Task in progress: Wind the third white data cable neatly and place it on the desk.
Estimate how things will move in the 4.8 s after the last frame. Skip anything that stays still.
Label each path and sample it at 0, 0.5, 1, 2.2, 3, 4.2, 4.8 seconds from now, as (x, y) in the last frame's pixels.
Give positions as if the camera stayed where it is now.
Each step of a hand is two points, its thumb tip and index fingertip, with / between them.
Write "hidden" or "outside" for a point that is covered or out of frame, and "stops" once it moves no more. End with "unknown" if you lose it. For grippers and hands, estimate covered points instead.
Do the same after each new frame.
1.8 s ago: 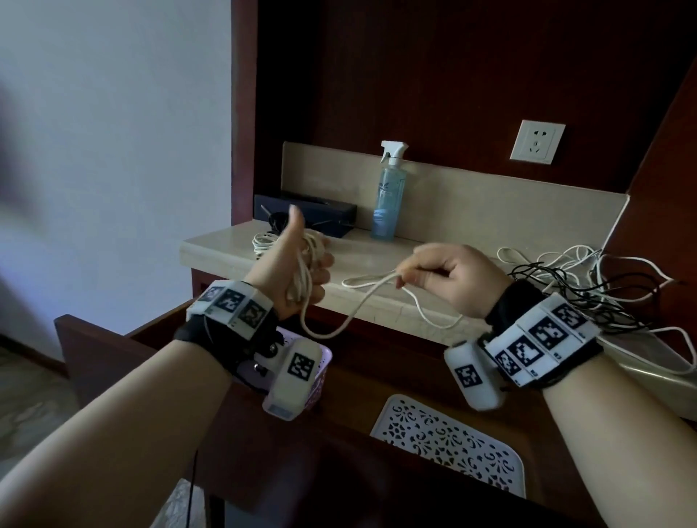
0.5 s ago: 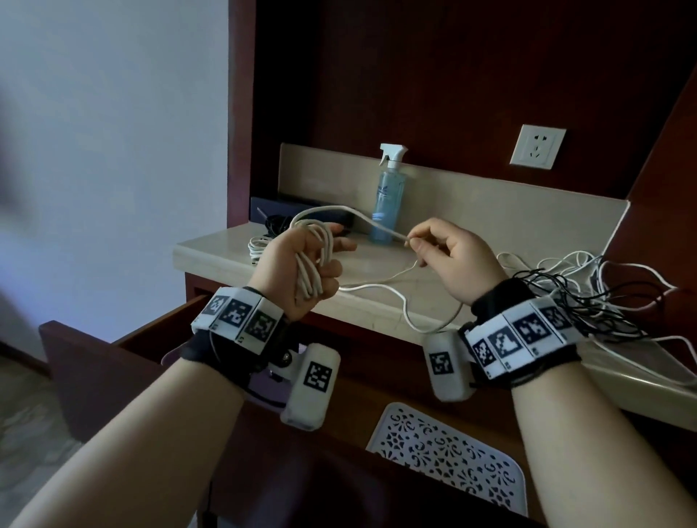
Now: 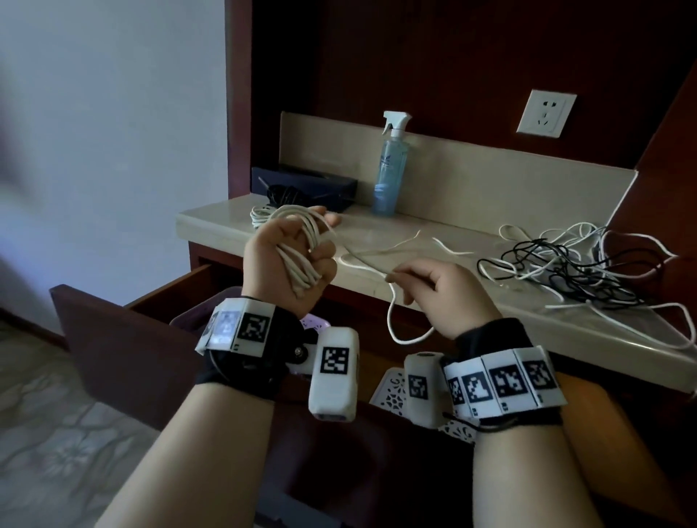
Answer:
white data cable: (300, 248) (254, 262) (296, 271) (294, 264) (302, 259) (323, 279) (275, 245)
left hand: (306, 223)/(323, 213) (213, 209)/(262, 227) (271, 205)/(315, 236) (311, 259)/(329, 235) (316, 254)/(328, 228) (316, 210)/(365, 264) (295, 236)/(316, 219)
right hand: (391, 271)/(384, 278) (442, 277)/(437, 281) (427, 262)/(418, 258) (394, 255)/(382, 264) (363, 285)/(348, 295) (352, 179)/(348, 187) (390, 197)/(390, 223)

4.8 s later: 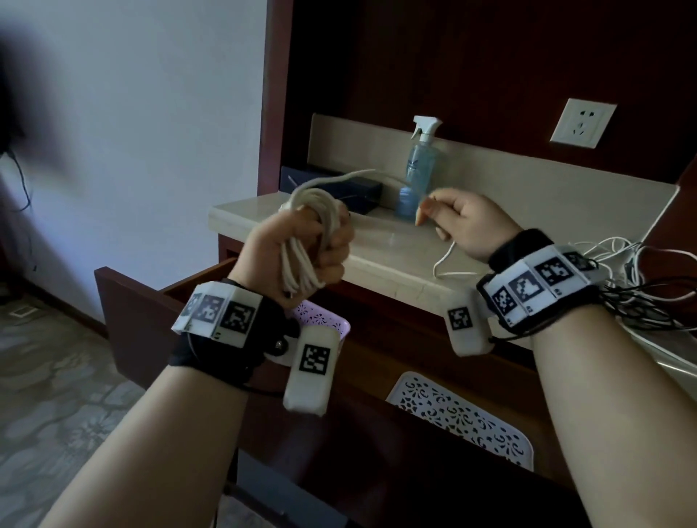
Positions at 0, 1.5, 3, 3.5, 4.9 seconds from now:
white data cable: (306, 240) (316, 234) (342, 276) (340, 266) (316, 257)
left hand: (329, 232)/(348, 217) (322, 217)/(335, 207) (370, 240)/(363, 273) (358, 269)/(368, 251) (323, 240)/(343, 218)
right hand: (418, 200)/(417, 225) (395, 292)/(387, 305) (402, 191)/(390, 190) (399, 183)/(394, 192) (383, 278)/(376, 292)

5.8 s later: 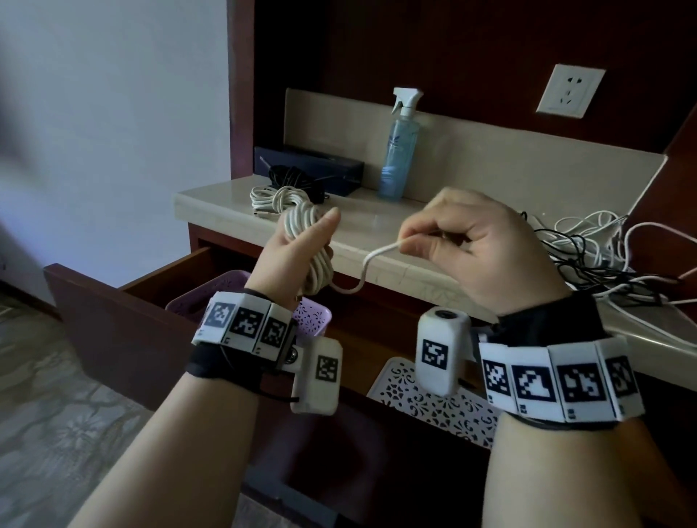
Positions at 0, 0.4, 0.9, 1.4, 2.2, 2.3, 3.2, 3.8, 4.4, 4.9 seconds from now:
white data cable: (310, 248) (354, 253) (308, 234) (314, 241) (328, 200) (357, 204) (372, 168) (397, 153) (342, 146) (295, 169)
left hand: (342, 211)/(327, 223) (399, 230)/(386, 241) (334, 231)/(339, 205) (334, 227)/(348, 191) (351, 184)/(352, 179) (385, 188)/(379, 183) (390, 152)/(386, 146) (415, 148)/(413, 137) (360, 122)/(362, 122) (316, 148)/(309, 149)
right hand: (391, 241)/(392, 239) (365, 170)/(363, 164) (418, 192)/(398, 187) (383, 247)/(399, 259) (521, 226)/(551, 228) (547, 200)/(560, 209) (522, 133)/(532, 157) (559, 34)/(540, 69) (486, 163)/(460, 165) (417, 223)/(410, 222)

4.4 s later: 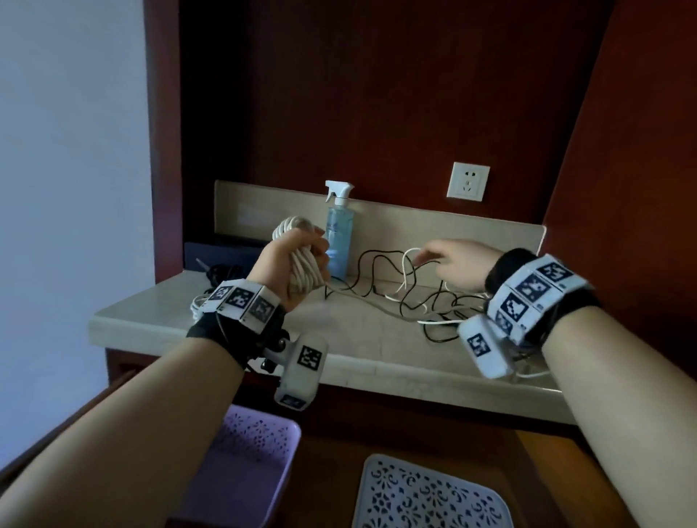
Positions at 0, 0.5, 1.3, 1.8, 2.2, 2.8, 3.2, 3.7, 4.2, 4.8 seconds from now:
white data cable: (302, 259) (262, 299) (300, 344) (301, 323) (283, 318) (226, 336) (190, 335) (305, 362) (302, 323) (263, 318)
left hand: (322, 242)/(322, 239) (281, 272)/(275, 277) (327, 351)/(342, 332) (316, 316)/(341, 305) (294, 317)/(327, 280) (244, 298)/(248, 311) (190, 289)/(203, 316) (352, 374)/(328, 340) (325, 331)/(335, 310) (271, 296)/(305, 270)
right hand: (436, 264)/(411, 264) (394, 338)/(384, 334) (308, 272)/(325, 273) (365, 257)/(359, 260) (370, 312)/(381, 317) (386, 350)/(378, 352) (403, 338)/(400, 334) (402, 274)/(393, 271) (407, 230)/(405, 216) (386, 279)/(372, 278)

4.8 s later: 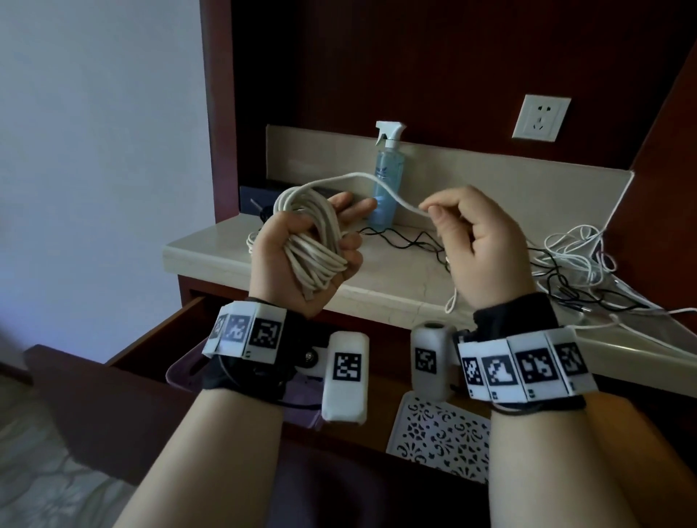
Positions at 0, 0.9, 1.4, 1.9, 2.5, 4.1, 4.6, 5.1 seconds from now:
white data cable: (311, 240) (275, 245) (275, 246) (263, 235) (358, 220) (384, 207) (412, 217) (406, 225)
left hand: (320, 212)/(353, 196) (277, 223)/(302, 208) (282, 212)/(304, 214) (293, 208)/(286, 221) (378, 240)/(375, 225) (400, 207)/(409, 209) (427, 216)/(436, 217) (426, 222)/(431, 224)
right hand: (436, 204)/(422, 206) (376, 249)/(366, 248) (351, 269)/(348, 276) (378, 235)/(368, 236) (396, 168)/(388, 168) (547, 127)/(531, 145) (481, 235)/(492, 250) (559, 153)/(544, 159)

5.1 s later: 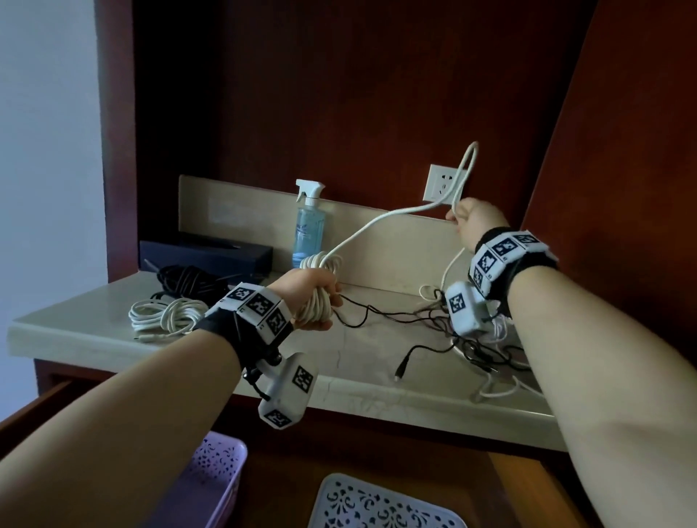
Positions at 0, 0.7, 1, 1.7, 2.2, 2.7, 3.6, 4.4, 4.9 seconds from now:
white data cable: (316, 292) (301, 281) (278, 281) (265, 263) (243, 237) (260, 246) (306, 228) (311, 238) (316, 321)
left hand: (332, 291)/(338, 293) (315, 280)/(324, 280) (296, 276)/(308, 276) (281, 262)/(299, 251) (256, 234)/(273, 225) (280, 213)/(298, 235) (334, 253)/(342, 221) (341, 273)/(347, 236) (317, 381)/(330, 354)
right hand: (456, 223)/(445, 226) (443, 289)/(454, 254) (409, 265)/(418, 224) (341, 223)/(341, 242) (311, 281)/(318, 278) (273, 286)/(292, 245) (302, 275)/(308, 230) (317, 267)/(319, 262) (344, 276)/(336, 276)

